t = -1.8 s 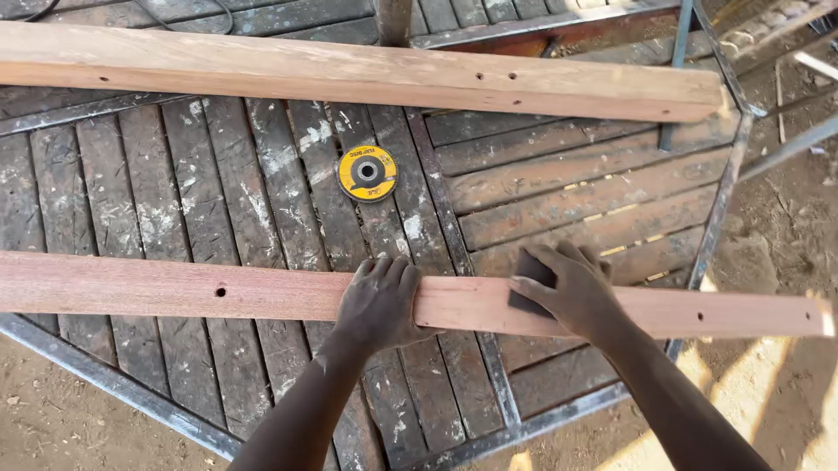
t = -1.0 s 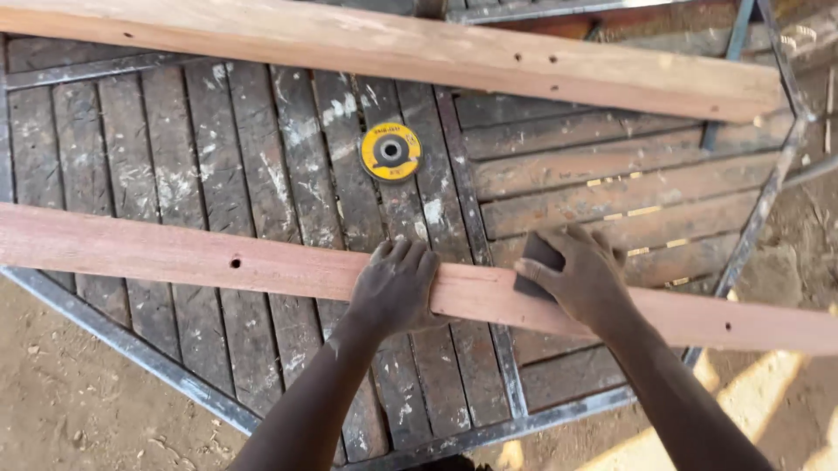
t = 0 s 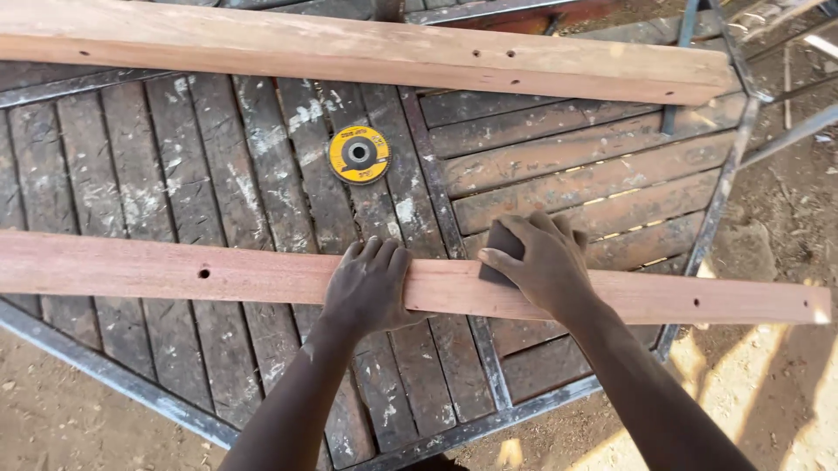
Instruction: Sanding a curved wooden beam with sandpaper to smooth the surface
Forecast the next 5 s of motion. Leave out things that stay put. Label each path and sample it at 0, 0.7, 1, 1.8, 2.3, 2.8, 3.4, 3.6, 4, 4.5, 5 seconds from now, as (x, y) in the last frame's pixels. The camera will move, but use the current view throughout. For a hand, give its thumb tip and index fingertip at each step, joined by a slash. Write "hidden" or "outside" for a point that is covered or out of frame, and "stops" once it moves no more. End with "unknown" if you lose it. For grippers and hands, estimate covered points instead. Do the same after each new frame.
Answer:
curved pinkish wooden beam: (314, 280) (311, 281) (308, 277) (309, 281) (317, 283) (316, 289) (333, 298) (335, 304) (336, 309) (327, 309) (346, 314)
dark sandpaper piece: (504, 255) (567, 311) (565, 303) (564, 309) (539, 310) (515, 312) (531, 303) (528, 303) (531, 308) (524, 309) (522, 300)
left hand: (409, 315)/(402, 267) (417, 314)/(403, 264) (417, 314)/(403, 263) (394, 315)/(375, 261) (462, 336)/(459, 322) (487, 308)/(483, 312) (509, 294)/(491, 285) (506, 294)/(490, 284) (513, 302)/(499, 294) (513, 305)/(497, 293) (508, 311)/(499, 299)
right hand: (478, 254)/(496, 219) (547, 309)/(582, 267) (547, 301)/(579, 280) (543, 329)/(566, 285) (530, 337)/(529, 292) (510, 331)/(513, 289) (520, 341)/(518, 289) (521, 347)/(516, 297) (520, 342)/(516, 294) (512, 343)/(516, 298) (508, 282)/(521, 267)

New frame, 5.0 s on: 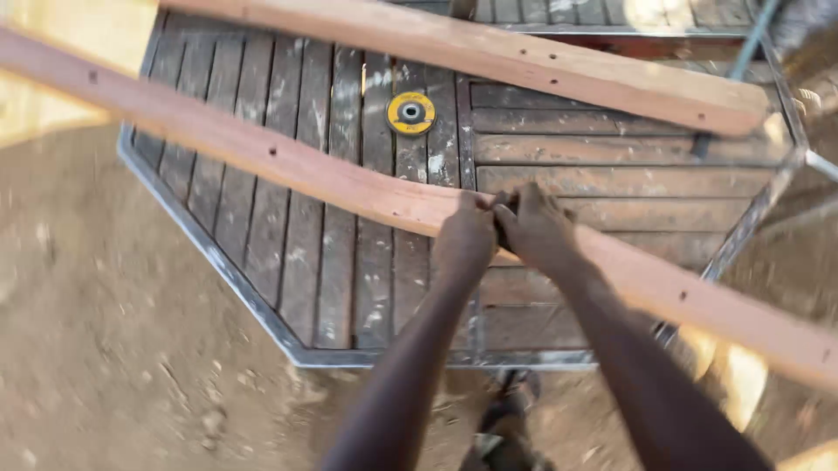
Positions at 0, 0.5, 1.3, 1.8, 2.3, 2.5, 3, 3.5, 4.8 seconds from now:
dark sandpaper piece: (504, 222) (489, 219) (476, 208) (471, 214) (444, 197) (506, 217) (482, 212) (454, 212) (436, 219)
left hand: (488, 223)/(485, 216) (468, 217)/(466, 239) (454, 197)/(402, 243) (447, 205)/(402, 239) (421, 192)/(404, 206) (476, 205)/(426, 242) (456, 205)/(416, 241) (428, 202)/(392, 234) (399, 219)/(415, 229)
right hand: (495, 202)/(512, 201) (472, 200)/(483, 190) (443, 198)/(467, 190) (443, 203)/(463, 197) (425, 184)/(431, 165) (481, 197)/(493, 191) (450, 200)/(465, 188) (420, 195)/(442, 188) (397, 209)/(410, 196)

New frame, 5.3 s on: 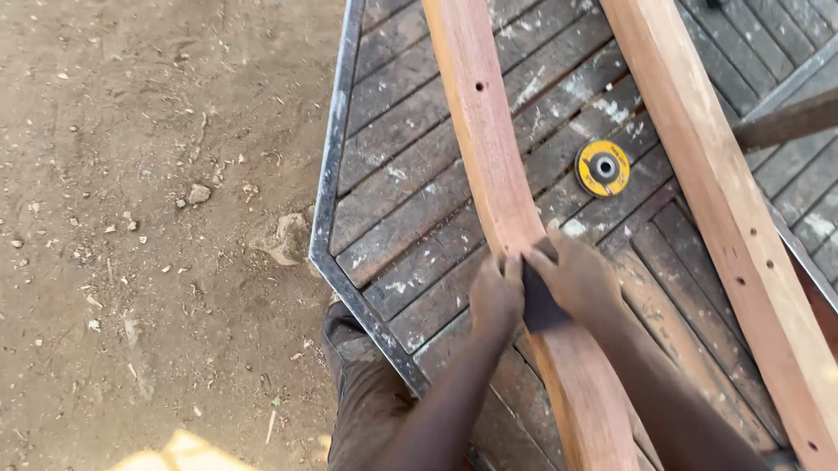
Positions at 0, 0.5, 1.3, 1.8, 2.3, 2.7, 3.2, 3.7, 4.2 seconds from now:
dark sandpaper piece: (542, 288) (529, 273) (527, 278) (529, 264) (522, 261) (525, 263) (521, 246) (518, 245) (527, 261)
left hand: (512, 252)/(510, 264) (513, 238)/(504, 251) (498, 253)/(495, 269) (509, 235)/(503, 250) (498, 248)/(491, 258) (500, 245)/(494, 257) (509, 219)/(494, 232) (502, 216)/(487, 231) (510, 235)/(502, 246)
right hand: (526, 251)/(542, 248) (526, 242)/(539, 244) (518, 248)/(534, 251) (522, 236)/(539, 242) (517, 245)/(542, 238) (537, 241)/(553, 232) (549, 241)/(558, 237) (546, 241)/(554, 241) (551, 264)/(556, 256)

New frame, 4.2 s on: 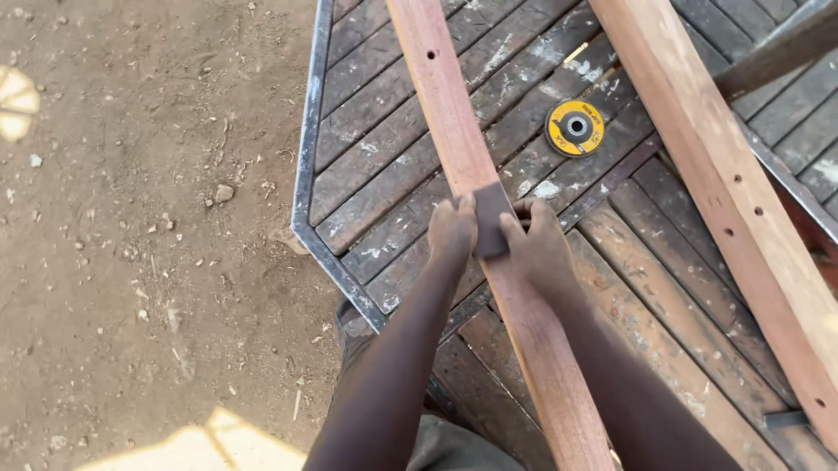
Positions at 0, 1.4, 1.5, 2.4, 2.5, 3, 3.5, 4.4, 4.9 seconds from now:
dark sandpaper piece: (488, 220) (494, 236) (495, 241) (506, 250) (500, 252) (511, 243) (495, 212) (487, 212) (495, 214)
left hand: (471, 196)/(471, 210) (468, 213)/(463, 224) (473, 215)/(470, 226) (485, 228)/(482, 241) (480, 226)/(483, 236) (507, 287)/(475, 254) (519, 275)/(476, 248) (517, 285)/(467, 251) (525, 290)/(477, 253)
right hand: (504, 218)/(513, 212) (523, 282)/(539, 263) (524, 282)/(540, 261) (485, 315)/(489, 263) (488, 299)/(487, 244) (504, 282)/(490, 247) (488, 233)/(468, 228) (480, 239)/(462, 222) (483, 247)/(466, 229)

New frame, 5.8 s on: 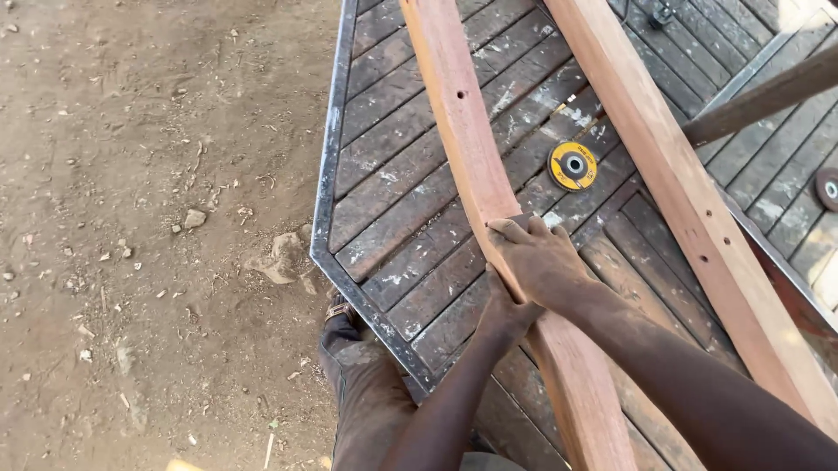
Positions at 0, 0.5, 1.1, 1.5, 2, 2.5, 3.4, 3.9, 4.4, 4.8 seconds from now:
curved pinkish wooden beam: (478, 171) (475, 166) (471, 158) (482, 166) (480, 162) (493, 179) (523, 248) (526, 242) (479, 206) (473, 207)
dark sandpaper piece: (517, 228) (516, 215) (510, 205) (515, 208) (510, 201) (593, 342) (678, 449) (669, 441) (671, 435) (646, 441)
left hand: (550, 295)/(495, 268) (543, 298)/(492, 265) (545, 286)/(487, 257) (546, 292)/(494, 264) (548, 288)/(489, 255) (524, 267)/(512, 275) (560, 338)/(541, 365) (550, 342)/(572, 293) (494, 302)/(527, 264) (500, 302)/(530, 269)
right hand: (515, 266)/(494, 244) (495, 261)/(491, 228) (485, 256)/(486, 219) (495, 257)/(491, 220) (489, 255)/(481, 212) (564, 380)/(566, 341) outside/(666, 463) outside/(674, 443) (597, 441)/(670, 432) (605, 445)/(652, 431)

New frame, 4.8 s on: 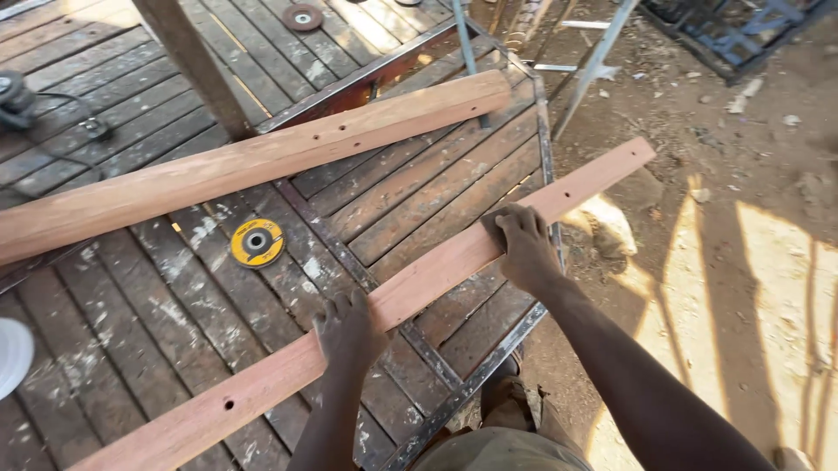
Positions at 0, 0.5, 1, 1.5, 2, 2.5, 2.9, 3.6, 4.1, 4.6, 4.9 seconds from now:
curved pinkish wooden beam: (296, 365) (297, 365) (294, 364) (295, 363) (297, 363) (296, 365) (296, 365) (300, 364) (359, 339) (406, 311) (399, 310)
dark sandpaper piece: (500, 228) (405, 290) (428, 262) (402, 293) (415, 274) (490, 259) (483, 265) (483, 273) (533, 225) (556, 216) (554, 234)
left hand: (390, 335)/(361, 305) (388, 335)/(362, 306) (376, 331)/(360, 308) (382, 335)/(360, 307) (377, 331)/(359, 305) (386, 337)/(359, 305) (386, 335)/(360, 307) (397, 334)/(363, 302) (461, 296)/(421, 272) (489, 283)/(459, 252) (480, 287)/(455, 249)
right hand: (504, 259)/(493, 220) (422, 309)/(399, 294) (443, 286)/(424, 264) (414, 323)/(395, 307) (424, 307)/(409, 280) (493, 292)/(482, 254) (488, 298)/(479, 259) (476, 302)/(479, 259) (528, 238)/(533, 217) (543, 226)/(552, 199) (544, 214)/(557, 207)

